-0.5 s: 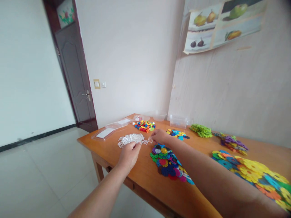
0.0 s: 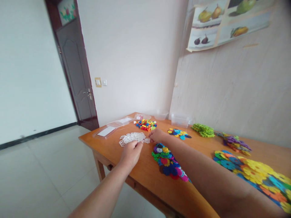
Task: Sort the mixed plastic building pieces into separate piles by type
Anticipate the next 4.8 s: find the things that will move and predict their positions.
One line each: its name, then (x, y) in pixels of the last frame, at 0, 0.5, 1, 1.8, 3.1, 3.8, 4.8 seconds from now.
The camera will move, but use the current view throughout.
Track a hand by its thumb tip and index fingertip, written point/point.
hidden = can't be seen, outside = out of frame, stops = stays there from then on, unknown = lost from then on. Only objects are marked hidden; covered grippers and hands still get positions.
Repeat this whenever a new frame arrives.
white plastic lattice piece: hidden hidden (185, 147) (184, 147) (146, 141) hidden hidden
large yellow snowflake disc: hidden hidden hidden hidden hidden (179, 144) (189, 141)

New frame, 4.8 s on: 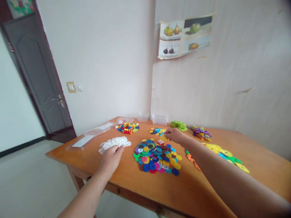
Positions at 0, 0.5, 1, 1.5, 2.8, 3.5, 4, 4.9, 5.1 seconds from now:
large yellow snowflake disc: (164, 138) (204, 138) (211, 148) (209, 154) stops
left hand: (123, 146)/(118, 156) (124, 147)/(119, 156) (124, 147)/(119, 157) (124, 147)/(120, 157) (125, 146)/(120, 156) (126, 147)/(120, 157) (126, 148)/(120, 158) (147, 142)/(145, 140) (146, 143)/(145, 140)
right hand: (166, 137)/(166, 138) (205, 136)/(205, 139) (213, 143)/(213, 146) (204, 144)/(208, 142) (180, 152)/(185, 159) (181, 178)/(184, 185) (180, 185)/(184, 191) (177, 187)/(178, 186) (178, 187)/(178, 186)

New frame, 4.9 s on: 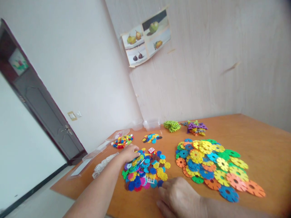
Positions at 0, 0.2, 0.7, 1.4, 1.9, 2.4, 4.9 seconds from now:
large blue snowflake disc: hidden hidden (143, 144) (184, 153) (181, 155) stops
left hand: (139, 154)/(139, 151) (139, 155)/(138, 152) (141, 144)/(140, 144) (181, 150)/(179, 148) (155, 143)/(155, 142) (144, 152)/(141, 152) (126, 135)/(125, 137)
right hand: (161, 205)/(164, 203) (161, 205)/(164, 203) (159, 204)/(161, 198) (155, 198)/(154, 191) (154, 204)/(164, 202) (158, 201)/(164, 203) unknown

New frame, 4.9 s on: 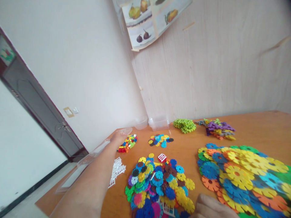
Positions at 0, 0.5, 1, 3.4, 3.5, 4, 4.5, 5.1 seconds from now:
left hand: (128, 136)/(127, 137) (162, 151)/(162, 150) (166, 159)/(169, 158) (127, 134)/(126, 135) (129, 134)/(129, 134) (163, 155)/(164, 155) (167, 162)/(168, 163) (163, 161)/(166, 161)

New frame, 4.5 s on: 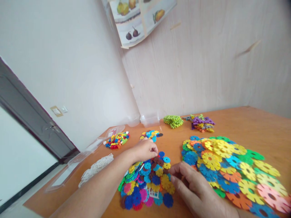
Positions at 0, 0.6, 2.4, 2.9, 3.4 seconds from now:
left hand: (155, 155)/(157, 156) (152, 155)/(154, 155) (119, 134)/(118, 135) (118, 134)/(118, 135) (125, 133)/(125, 133)

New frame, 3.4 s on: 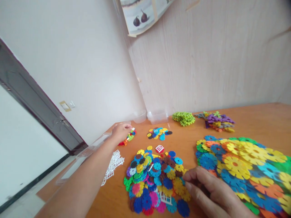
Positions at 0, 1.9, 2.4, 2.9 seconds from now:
left hand: (131, 129)/(131, 129) (125, 129)/(123, 132) (124, 129)/(122, 130) (133, 129)/(133, 130)

